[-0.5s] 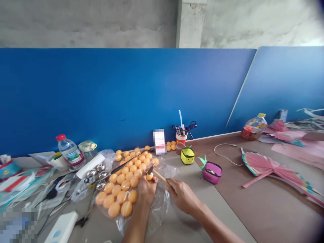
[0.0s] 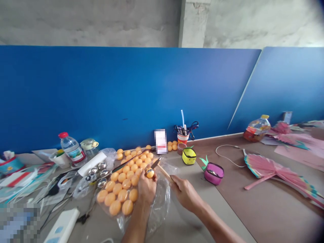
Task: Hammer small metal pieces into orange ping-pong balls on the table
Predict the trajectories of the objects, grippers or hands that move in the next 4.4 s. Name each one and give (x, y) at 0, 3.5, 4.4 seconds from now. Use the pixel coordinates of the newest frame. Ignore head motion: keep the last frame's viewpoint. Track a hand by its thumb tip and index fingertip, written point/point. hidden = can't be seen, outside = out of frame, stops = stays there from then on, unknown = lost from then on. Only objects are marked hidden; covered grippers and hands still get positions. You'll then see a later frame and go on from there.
right hand: (172, 184)/(171, 188) (171, 188)/(169, 191) (173, 179)/(176, 184)

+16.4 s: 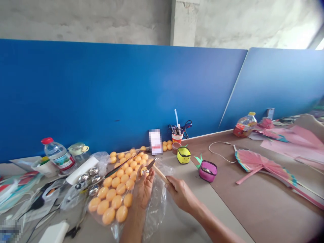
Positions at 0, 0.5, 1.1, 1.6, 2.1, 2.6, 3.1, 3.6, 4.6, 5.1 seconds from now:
wooden-handled hammer: (161, 174) (159, 177) (157, 177) (162, 173) (158, 177) (160, 175) (160, 175) (158, 177) (168, 173) (166, 174)
left hand: (147, 172)/(143, 166) (143, 170)/(145, 166) (140, 170)/(144, 169) (139, 169)/(144, 167) (144, 171)/(145, 168) (142, 169)/(143, 169) (142, 169)/(143, 167) (141, 169)/(143, 169) (138, 168)/(146, 175) (137, 169)/(146, 174)
right hand: (167, 184)/(169, 190) (166, 187)/(166, 191) (166, 188)/(165, 191) (167, 185)/(168, 190) (166, 189)/(164, 192) (167, 186)/(165, 190) (166, 186)/(164, 189) (166, 189)/(166, 192) (167, 177)/(170, 184) (165, 179)/(168, 185)

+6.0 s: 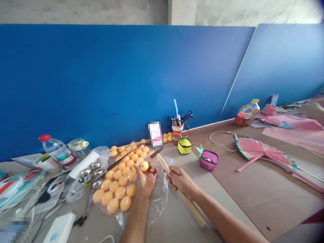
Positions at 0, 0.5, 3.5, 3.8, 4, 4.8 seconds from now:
wooden-handled hammer: (166, 166) (166, 166) (164, 164) (164, 165) (164, 164) (159, 170)
right hand: (165, 172)/(168, 178) (165, 171)/(168, 178) (169, 175)/(172, 179) (169, 175)/(172, 179) (169, 174)/(173, 179) (167, 180)/(167, 183)

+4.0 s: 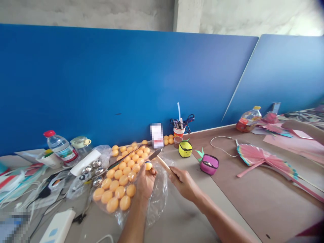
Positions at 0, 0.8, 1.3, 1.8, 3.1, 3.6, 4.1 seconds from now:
wooden-handled hammer: (165, 165) (160, 171) (161, 170) (166, 166) (165, 166) (165, 165) (160, 171)
left hand: (147, 162)/(148, 164) (138, 161)/(145, 168) (140, 160)/(146, 168) (142, 160)/(146, 166) stops
right hand: (170, 175)/(174, 180) (167, 181)/(167, 185) (168, 180)/(167, 184) (169, 177)/(169, 181) (168, 179)/(168, 183) (169, 176)/(169, 180) (167, 181)/(167, 185)

